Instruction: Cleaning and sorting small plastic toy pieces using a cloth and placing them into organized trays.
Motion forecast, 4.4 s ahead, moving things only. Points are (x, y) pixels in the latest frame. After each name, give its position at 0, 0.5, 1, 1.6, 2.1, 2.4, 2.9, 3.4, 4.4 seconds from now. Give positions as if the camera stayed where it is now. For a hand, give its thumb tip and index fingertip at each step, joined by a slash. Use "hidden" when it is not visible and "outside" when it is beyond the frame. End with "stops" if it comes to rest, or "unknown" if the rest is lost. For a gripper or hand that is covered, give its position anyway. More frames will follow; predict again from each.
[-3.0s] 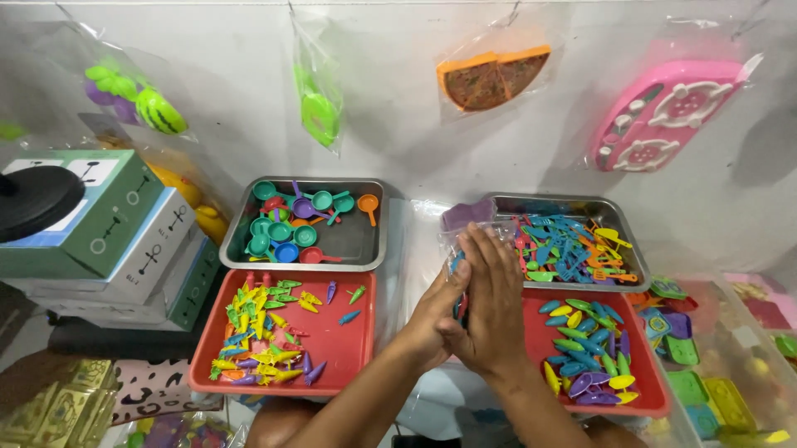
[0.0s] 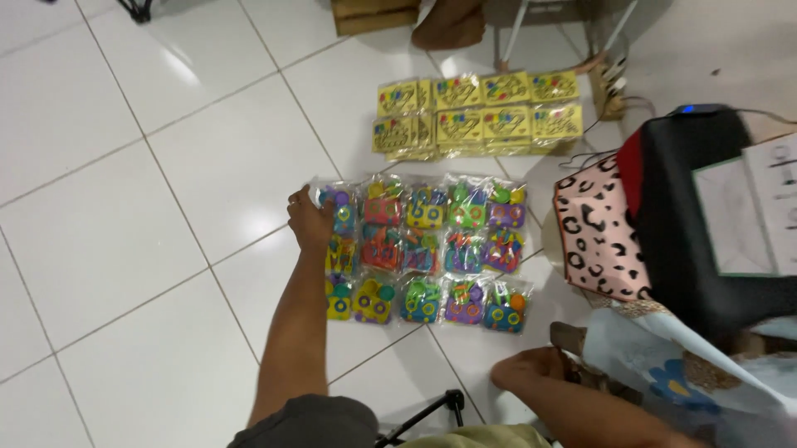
clear bag of toy pieces: (336, 207) (326, 241) hidden hidden hidden hidden hidden hidden hidden
left hand: (328, 203)/(306, 189) (547, 132)/(557, 98) outside outside outside outside outside outside outside

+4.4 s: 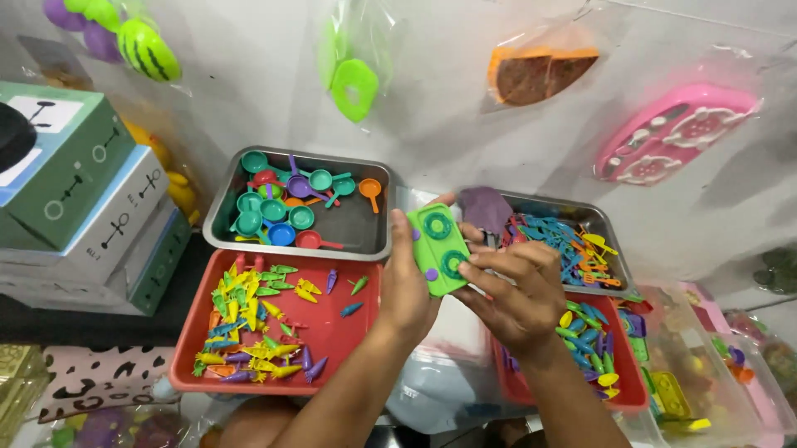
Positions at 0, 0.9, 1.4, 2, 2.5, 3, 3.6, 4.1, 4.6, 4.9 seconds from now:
purple and grey cloth: (486, 208) (486, 208) (486, 208) (510, 203) (454, 256) (484, 245) (481, 242) (460, 263) stops
green toy stove: (440, 249) (484, 270) (452, 253) (439, 241) (447, 222) (471, 281) (466, 278) (458, 237) (448, 252) (447, 256)
left hand: (388, 215)/(449, 195) (478, 240)/(507, 240) (461, 220)/(472, 209) (405, 197)/(448, 195) (430, 221)/(472, 211) (462, 241)/(474, 244) (458, 233)/(474, 272) (440, 224)/(473, 219) (430, 223)/(470, 209) (428, 225)/(464, 215)
right hand: (451, 288)/(458, 268) (484, 269)/(491, 253) (568, 220)/(555, 209) (531, 204)/(531, 198) (452, 286)/(447, 267) (490, 258)/(489, 238) (491, 271)/(500, 269) (464, 285)/(458, 267) (475, 274)/(469, 253) (471, 281)/(463, 255)

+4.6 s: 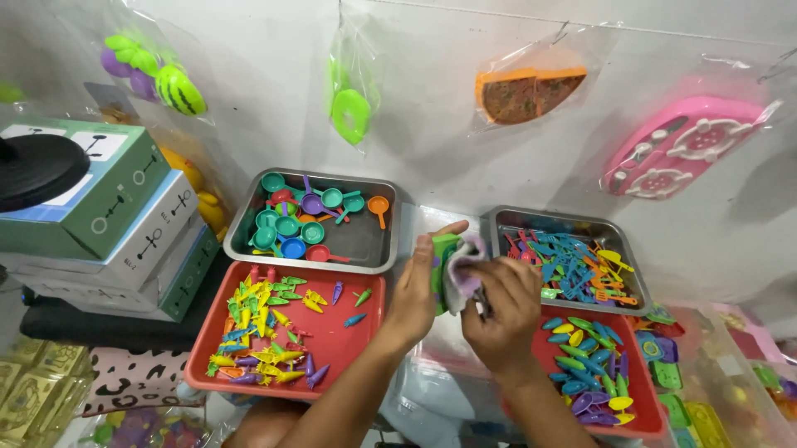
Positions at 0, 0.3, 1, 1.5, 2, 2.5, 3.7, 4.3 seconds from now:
purple and grey cloth: (463, 270) (459, 271) (441, 287) (459, 267) (479, 273) (475, 284) (461, 274) (478, 288)
green toy stove: (442, 268) (441, 271) (417, 257) (431, 267) (455, 287) (463, 260) (454, 295) (444, 281)
left hand: (421, 238)/(466, 224) (420, 241)/(460, 230) (378, 222)/(434, 208) (408, 233)/(463, 220) (434, 247)/(440, 226) (472, 304)/(456, 221) (439, 245)/(470, 217) (425, 236)/(443, 201)
right hand: (470, 290)/(462, 269) (466, 297)/(457, 271) (443, 318)/(436, 294) (458, 298)/(456, 272) (482, 301)/(485, 242) (481, 292)/(478, 268) (461, 289)/(459, 257) (484, 291)/(480, 269)

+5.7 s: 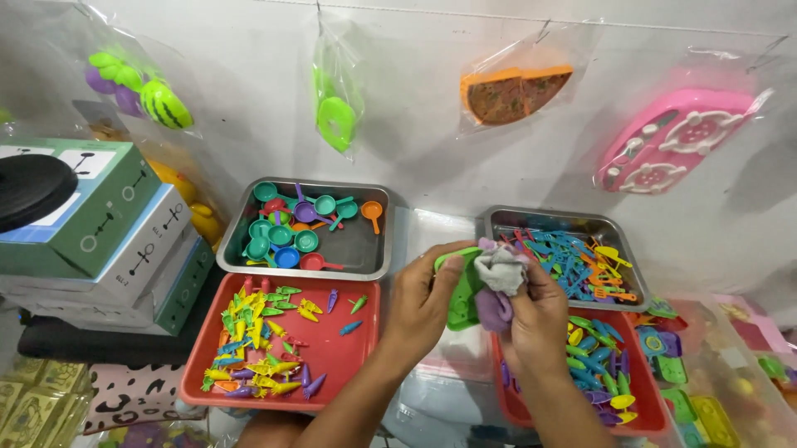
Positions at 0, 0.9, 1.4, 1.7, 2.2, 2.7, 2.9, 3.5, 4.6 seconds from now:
purple and grey cloth: (498, 281) (476, 282) (509, 261) (574, 257) (555, 256) (487, 225) (489, 220) (489, 220) (414, 294)
green toy stove: (460, 289) (427, 255) (471, 281) (444, 254) (442, 266) (443, 281) (450, 283) (448, 290) (459, 297)
left hand: (458, 261)/(475, 248) (424, 246)/(429, 245) (478, 289)/(464, 276) (445, 256)/(437, 240) (438, 275)/(441, 261) (429, 283)/(435, 270) (439, 284)/(443, 267) (449, 298)/(454, 269) (413, 289)/(409, 296)
right hand: (505, 275)/(505, 253) (473, 293)/(468, 277) (515, 274)/(517, 292) (630, 230)/(565, 231) (555, 242)/(561, 246) (483, 252)/(496, 218) (487, 265)/(490, 229) (483, 297)/(484, 279) (752, 377)/(757, 366)

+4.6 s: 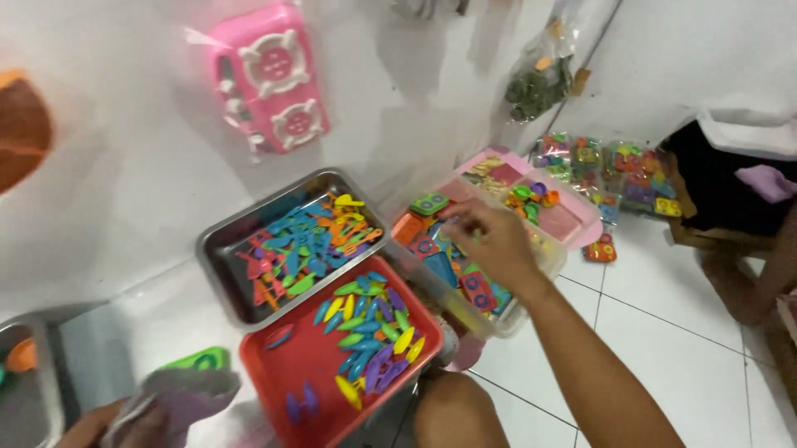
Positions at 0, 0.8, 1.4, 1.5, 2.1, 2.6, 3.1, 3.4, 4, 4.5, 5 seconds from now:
purple and grey cloth: (177, 401) (155, 441) outside outside outside (113, 439) (145, 396) (165, 409) (195, 390) (216, 395) (210, 406)
small green toy pot: hidden hidden (337, 247) (232, 312) outside outside outside outside (76, 443) outside outside
right hand: (447, 234)/(446, 220) (524, 208)/(523, 201) (353, 262)/(361, 255) (263, 324)/(278, 313) outside (145, 440)/(108, 393) (186, 411)/(146, 370) (180, 425)/(145, 381) (167, 406)/(157, 344) (169, 446)/(145, 414) outside/(117, 417)

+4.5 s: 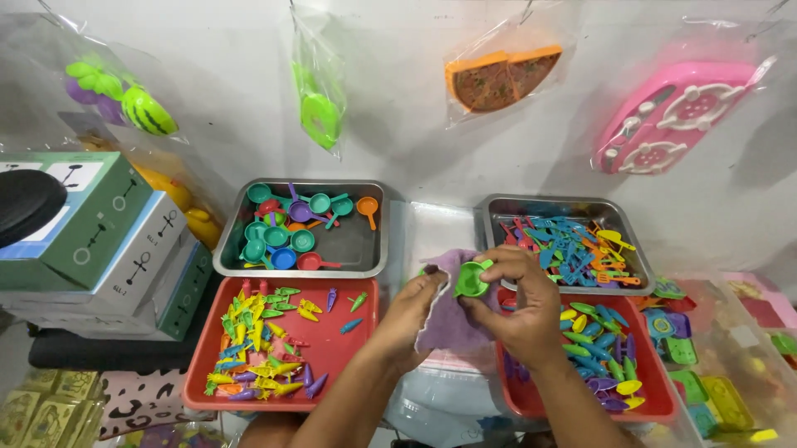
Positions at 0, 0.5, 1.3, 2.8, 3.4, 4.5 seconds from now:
purple and grey cloth: (453, 305) (446, 308) (449, 307) (377, 242) (411, 253) (427, 263)
small green toy pot: (472, 279) (458, 295) (462, 292) (461, 286) (461, 289) hidden
left hand: (438, 278)/(447, 287) (437, 279)/(457, 285) (436, 283)/(456, 281) (321, 232)/(353, 215) (358, 239)/(389, 228) (381, 242)/(414, 234)
right hand: (464, 307)/(486, 280) (453, 316)/(457, 269) (463, 314)/(458, 274) (455, 300)/(461, 264) (567, 257)/(559, 249) (573, 244)/(574, 238)

